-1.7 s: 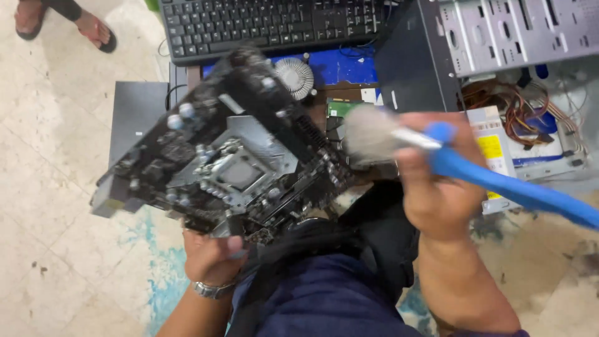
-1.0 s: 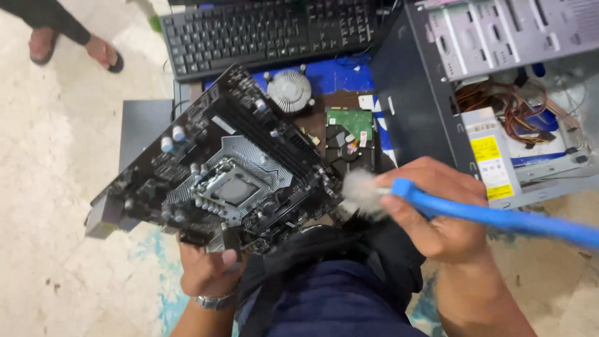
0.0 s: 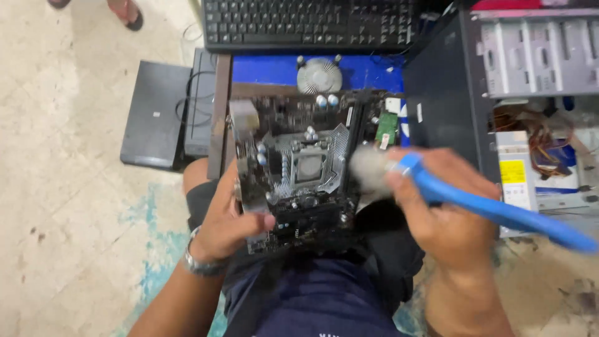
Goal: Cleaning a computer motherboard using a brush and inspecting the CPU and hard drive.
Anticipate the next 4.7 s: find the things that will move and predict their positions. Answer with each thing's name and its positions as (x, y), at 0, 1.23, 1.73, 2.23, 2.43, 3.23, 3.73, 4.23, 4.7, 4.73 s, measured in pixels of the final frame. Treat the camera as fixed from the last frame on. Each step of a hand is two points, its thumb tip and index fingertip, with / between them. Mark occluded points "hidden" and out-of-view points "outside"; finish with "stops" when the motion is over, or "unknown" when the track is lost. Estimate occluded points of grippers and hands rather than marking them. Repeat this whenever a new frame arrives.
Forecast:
black motherboard: (304, 170) (313, 167) (313, 176) (291, 153) (284, 161) (121, 125) (149, 120) (151, 122) (140, 130) (142, 128)
blue-handled brush: (440, 187) (420, 170) (390, 191) (564, 167) (523, 197) (375, 182) (375, 166) (312, 169) (365, 147) (370, 139)
green RAM stick: hidden hidden hidden hidden hidden (319, 149) (319, 149) (320, 144) (350, 118) (357, 109)
hard drive with green circuit board: (386, 133) (386, 133) (386, 133) (386, 133) (386, 133) (368, 137) (369, 104) stops
left hand: (272, 216)/(272, 163) (289, 204)/(296, 148) (298, 200)/(306, 157) (254, 203)/(243, 131) (234, 210)/(226, 146) (69, 189)/(72, 123) (99, 181)/(102, 123) (105, 180)/(110, 141) (96, 185)/(105, 143) (99, 184)/(107, 148)
right hand: (395, 178)/(395, 161) (356, 157)/(360, 145) (353, 167)/(354, 154) (526, 166)/(549, 144) (497, 174)/(517, 159) (367, 187)/(371, 194) (363, 169)/(367, 173) (317, 179)/(329, 162) (355, 156)/(366, 148) (361, 148)/(373, 140)

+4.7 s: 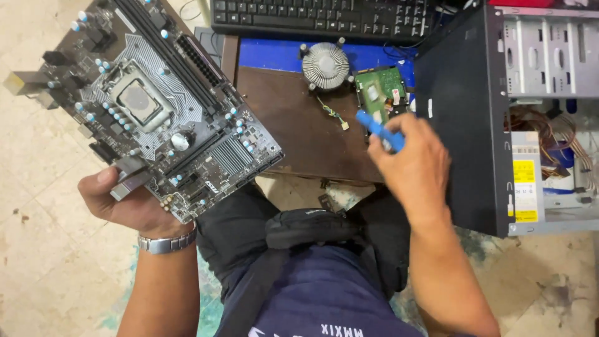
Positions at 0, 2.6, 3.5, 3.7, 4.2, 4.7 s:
black motherboard: (154, 112) (326, 131) (377, 141) (381, 138) (394, 144) (313, 130)
blue-handled brush: (384, 134) (476, 94) (527, 50) (559, 45) (517, 70) outside
green RAM stick: (373, 103) hidden hidden hidden hidden (419, 72)
left hand: (108, 170)/(118, 131) (279, 145)/(288, 117) (302, 124)/(316, 116) (314, 119)/(318, 106) (344, 123)/(365, 115) (324, 148)/(364, 150)
right hand: (373, 143)/(387, 135) (447, 100)/(445, 75) (471, 73)/(459, 7) (504, 64)/(478, 1) (474, 95)/(478, 2) (524, 45)/(544, 1)

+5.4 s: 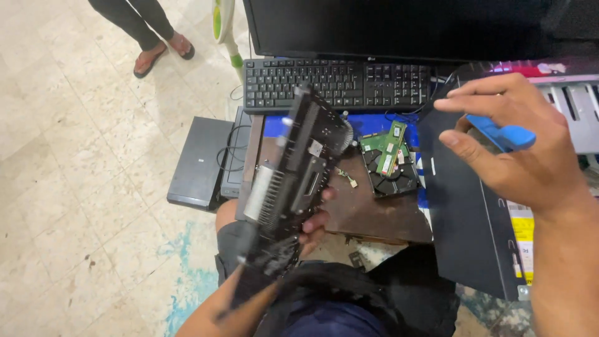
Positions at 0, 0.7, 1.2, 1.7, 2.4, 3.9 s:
black motherboard: (290, 187) (365, 174) (385, 174) (359, 201) (332, 189) (352, 223)
blue-handled brush: (496, 134) (470, 136) (497, 143) (459, 128) (468, 158) outside
left hand: (285, 186)/(320, 182) (322, 198)/(289, 150) (331, 198)/(345, 185) (322, 238)/(297, 160) (321, 232)/(306, 178) (283, 313)/(285, 254)
right hand: (443, 133)/(444, 105) (426, 149)/(415, 114) (449, 161)/(445, 140) (426, 156)/(414, 140) (448, 147)/(411, 144) outside

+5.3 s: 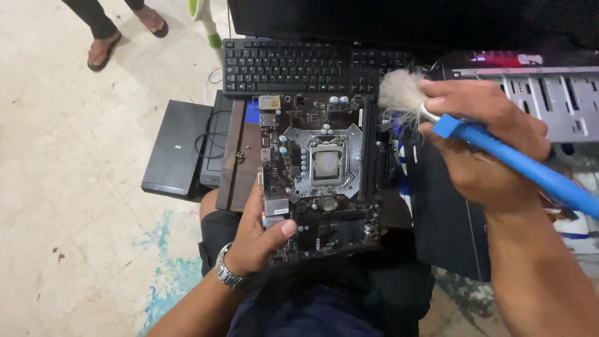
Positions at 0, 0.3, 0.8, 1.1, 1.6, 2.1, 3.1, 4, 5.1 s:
black motherboard: (320, 176) (336, 172) (344, 175) (325, 177) (328, 235) (278, 251) (328, 172) (317, 142) (209, 121)
blue-handled brush: (473, 136) (403, 185) outside (559, 74) (579, 102) (567, 110) (512, 105) (396, 160) (420, 287)
left hand: (291, 221)/(279, 167) (327, 227)/(313, 165) (323, 231)/(311, 167) (284, 253)/(284, 215) (258, 268)/(270, 209) (243, 279)/(236, 215) (289, 222)/(294, 174) (296, 198)/(293, 149) (230, 225)/(167, 179)
right hand: (419, 127)/(433, 108) (367, 156)/(366, 151) (583, 90)/outside (574, 94)/(571, 56) (536, 96)/(557, 73) (514, 94)/(535, 74) (465, 98)/(477, 79) (348, 170)/(338, 147) (394, 265)/(399, 254)

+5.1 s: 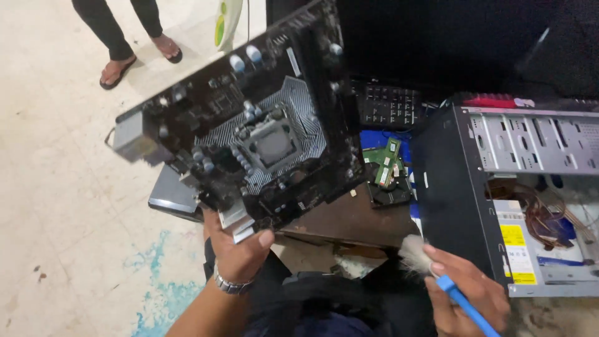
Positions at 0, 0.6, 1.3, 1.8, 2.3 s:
black motherboard: (257, 136) (258, 142) (237, 141) (296, 131) (302, 124)
blue-handled brush: (454, 292) (433, 284) (443, 253) (387, 281) (444, 226)
left hand: (269, 233)/(214, 186) (266, 250)/(224, 181) (280, 240)/(224, 204) (303, 214)/(271, 172) (266, 186)/(289, 157)
right hand: (428, 272)/(431, 263) (406, 265)/(408, 246) (418, 203)/(412, 201) (375, 262)/(350, 262) (418, 198)/(414, 187)

